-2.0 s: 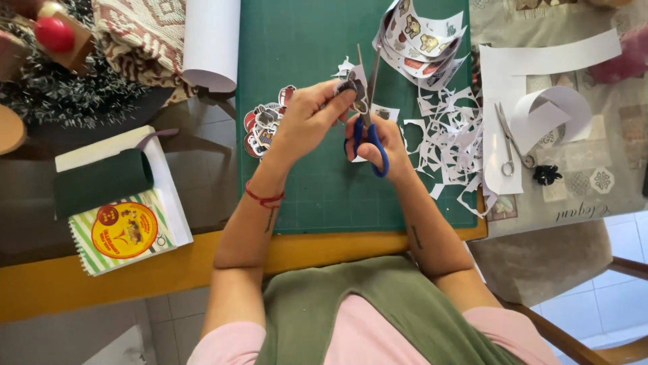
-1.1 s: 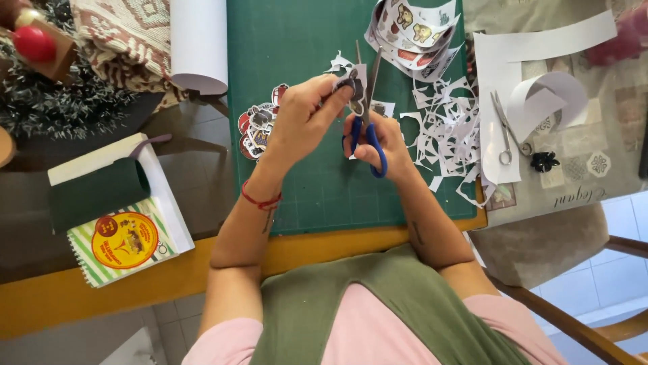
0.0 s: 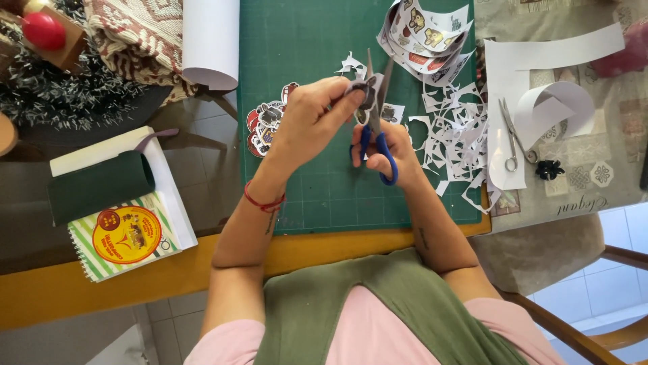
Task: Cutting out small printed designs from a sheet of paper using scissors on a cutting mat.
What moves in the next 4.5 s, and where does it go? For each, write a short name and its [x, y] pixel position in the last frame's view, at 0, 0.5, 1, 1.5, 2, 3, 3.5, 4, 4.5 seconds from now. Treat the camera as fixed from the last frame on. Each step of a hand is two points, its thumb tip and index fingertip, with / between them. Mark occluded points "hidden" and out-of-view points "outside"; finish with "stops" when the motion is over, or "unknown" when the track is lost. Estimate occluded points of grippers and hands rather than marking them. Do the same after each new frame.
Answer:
small dark printed paper design: [363, 93] [369, 95] [364, 91] [355, 87] [359, 99] [380, 110] [381, 108] [370, 104] [359, 97]
left hand: [361, 94]/[346, 117] [365, 93]/[352, 117] [362, 91]/[350, 113] [352, 82]/[351, 102] [359, 94]/[355, 108] [379, 108]/[368, 136] [379, 108]/[369, 135] [368, 102]/[352, 126] [360, 90]/[351, 110]

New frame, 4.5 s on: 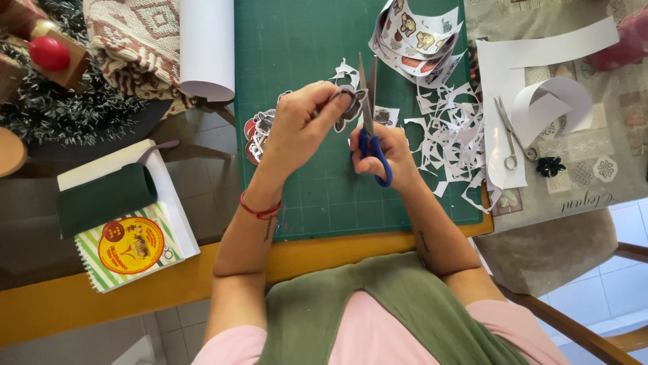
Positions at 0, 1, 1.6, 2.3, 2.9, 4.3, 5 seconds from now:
blue-handled scissors: [369, 126] [368, 125] [368, 117] [432, 74] [425, 78] [364, 125] [372, 123]
small dark printed paper design: [349, 103] [347, 101] [317, 90] [278, 122] hidden hidden hidden
paper piece with green tractor print: hidden hidden [359, 150] [364, 149] [345, 135] [356, 84] [365, 83]
left hand: [348, 96]/[341, 116] [346, 95]/[344, 106] [324, 95]/[317, 98] [371, 147]/[336, 132] [345, 126]/[322, 124] [356, 82]/[353, 86] [363, 83]/[359, 95]
right hand: [355, 168]/[352, 149] [357, 171]/[349, 149] [351, 149]/[354, 140] [401, 90]/[418, 78] [392, 93]/[410, 85] [357, 166]/[343, 140] [362, 161]/[347, 137]

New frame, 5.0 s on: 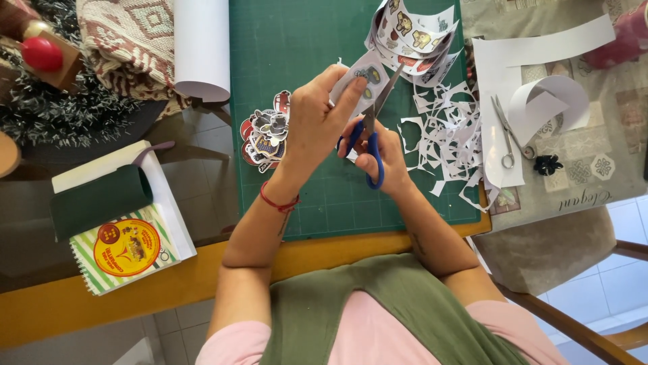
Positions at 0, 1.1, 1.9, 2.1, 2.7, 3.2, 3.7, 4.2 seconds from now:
blue-handled scissors: [370, 122] [366, 122] [372, 121] [385, 121] [386, 122] [384, 121] [379, 121] [374, 121]
paper piece with green tractor print: [362, 81] [353, 83] [363, 93] [379, 109] [383, 109] [372, 105] [361, 99] [351, 96]
left hand: [360, 81]/[356, 93] [352, 79]/[346, 92] [364, 90]/[362, 98] [380, 107]/[377, 122] [385, 109]/[375, 130] [374, 104]/[357, 120] [361, 95]/[348, 111] [347, 87]/[343, 100]
right hand: [360, 160]/[345, 136] [351, 160]/[351, 145] [353, 166]/[350, 142] [368, 163]/[364, 147] [367, 164]/[363, 152] [367, 160]/[361, 144] stops

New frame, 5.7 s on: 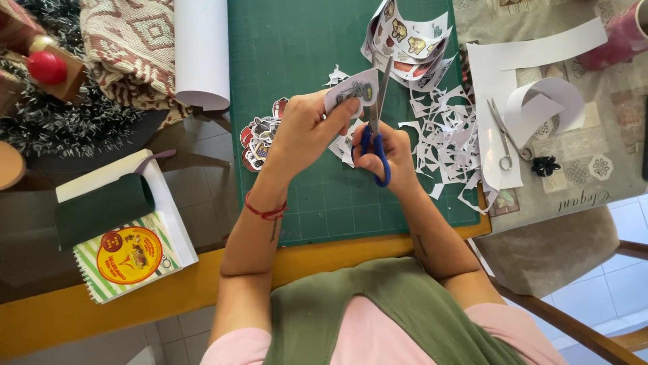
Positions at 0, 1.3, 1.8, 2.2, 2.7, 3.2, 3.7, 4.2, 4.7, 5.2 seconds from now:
blue-handled scissors: [373, 123] [369, 125] [369, 126] [365, 128] [360, 131] [364, 132] [363, 132] [374, 127] [375, 128] [365, 131]
paper piece with green tractor print: [354, 94] [348, 96] [346, 96] [337, 88] [331, 86] [345, 95] [345, 95] [356, 98] [353, 98] [343, 93]
left hand: [357, 102]/[340, 133] [353, 95]/[320, 123] [349, 98]/[317, 122] [344, 91]/[317, 120] [339, 86]/[320, 115] [353, 94]/[333, 121] [351, 91]/[326, 120] [361, 100]/[336, 124] [360, 99]/[335, 123] [349, 89]/[332, 120]
right hand: [355, 164]/[354, 144] [349, 164]/[349, 147] [351, 168]/[352, 150] [348, 170]/[350, 154] [346, 172]/[348, 160] [354, 180]/[342, 154] [353, 181]/[342, 157] [365, 170]/[350, 147] [362, 173]/[352, 152] [355, 176]/[351, 158]

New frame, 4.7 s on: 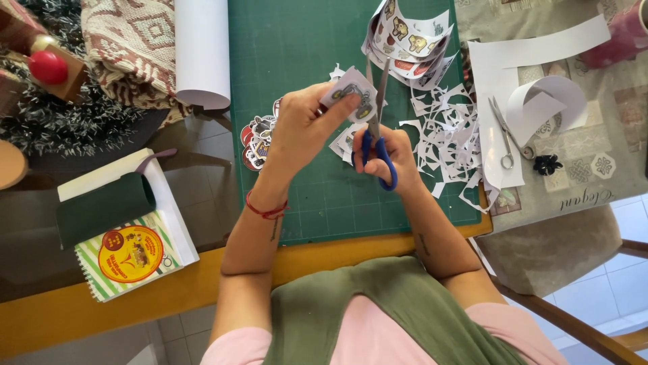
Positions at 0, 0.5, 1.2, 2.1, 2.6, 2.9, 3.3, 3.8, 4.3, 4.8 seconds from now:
blue-handled scissors: [375, 127] [365, 129] [375, 126] [361, 130] [358, 132] [356, 133] [354, 133] [377, 130] stops
paper piece with green tractor print: [352, 96] [343, 91] [359, 98] [345, 100] [342, 99] [341, 97] [338, 97] [368, 106] [372, 107] [363, 105]
left hand: [360, 98]/[335, 122] [348, 88]/[331, 119] [359, 94]/[341, 122] [344, 87]/[331, 116] [342, 86]/[325, 113] [342, 86]/[318, 111] [331, 80]/[317, 108] [359, 98]/[342, 122] [361, 99]/[348, 127] [355, 95]/[340, 126]
right hand: [362, 172]/[352, 151] [355, 175]/[351, 157] [369, 167]/[353, 145] [350, 177]/[342, 152] [349, 181]/[343, 159] [353, 175]/[348, 162] [349, 178]/[348, 162] [374, 177]/[347, 147] [378, 173]/[353, 146] [367, 175]/[355, 151]

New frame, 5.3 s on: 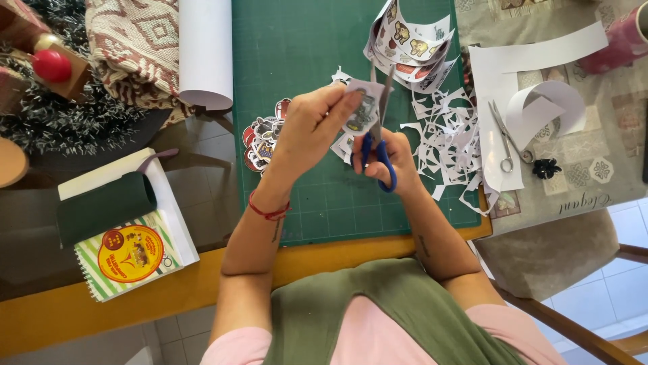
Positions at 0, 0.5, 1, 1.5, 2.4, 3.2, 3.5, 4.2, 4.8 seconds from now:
paper piece with green tractor print: [361, 107] [359, 108] [348, 104] [341, 103] [357, 113] [351, 113] [352, 110] [365, 104] [353, 100]
left hand: [357, 96]/[339, 124] [355, 96]/[341, 121] [346, 88]/[344, 109] [341, 89]/[341, 105] [361, 97]/[359, 114] [354, 97]/[351, 112] [359, 105]/[349, 118] [361, 104]/[346, 127] [354, 100]/[335, 124]

